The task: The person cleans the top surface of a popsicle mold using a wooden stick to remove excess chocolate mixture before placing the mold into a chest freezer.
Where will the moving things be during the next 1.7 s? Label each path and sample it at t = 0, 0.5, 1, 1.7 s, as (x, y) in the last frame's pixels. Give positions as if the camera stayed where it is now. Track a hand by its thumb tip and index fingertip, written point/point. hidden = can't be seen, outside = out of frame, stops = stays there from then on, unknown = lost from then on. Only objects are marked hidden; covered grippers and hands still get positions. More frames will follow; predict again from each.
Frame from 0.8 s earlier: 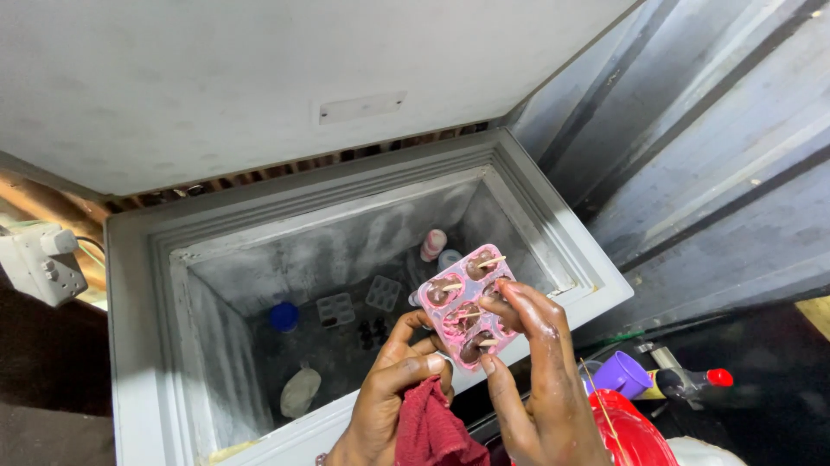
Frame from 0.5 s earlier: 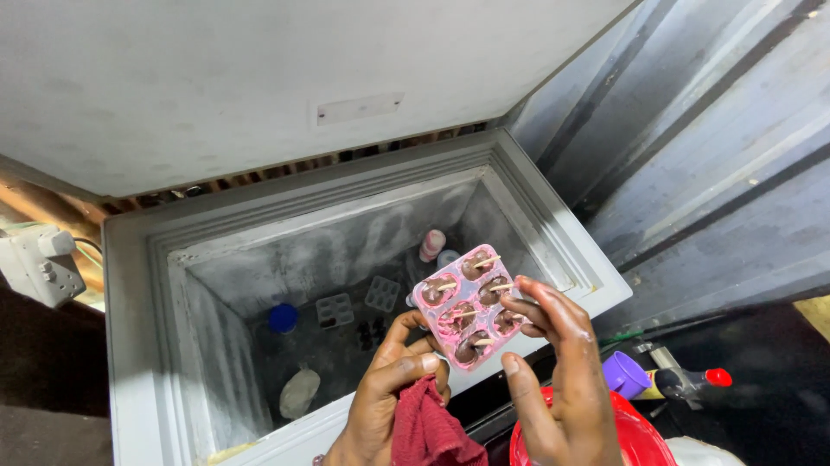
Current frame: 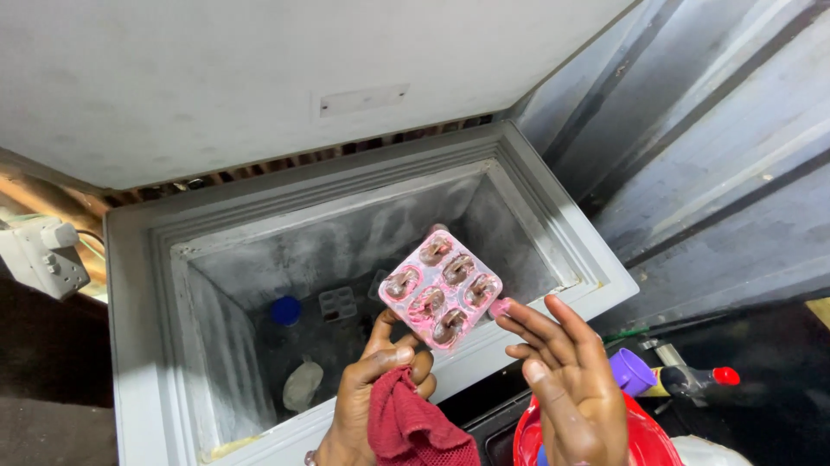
pink popsicle mold: (440, 289) (416, 275) stops
dark red cloth: (412, 425) (406, 413) (406, 406) (391, 414)
left hand: (406, 357)/(404, 317) (395, 332)/(389, 295) (388, 317)/(387, 302) (361, 324)/(373, 311)
right hand: (535, 364)/(550, 299) (473, 362)/(489, 302) (461, 356)/(461, 307) (549, 376)/(562, 333)

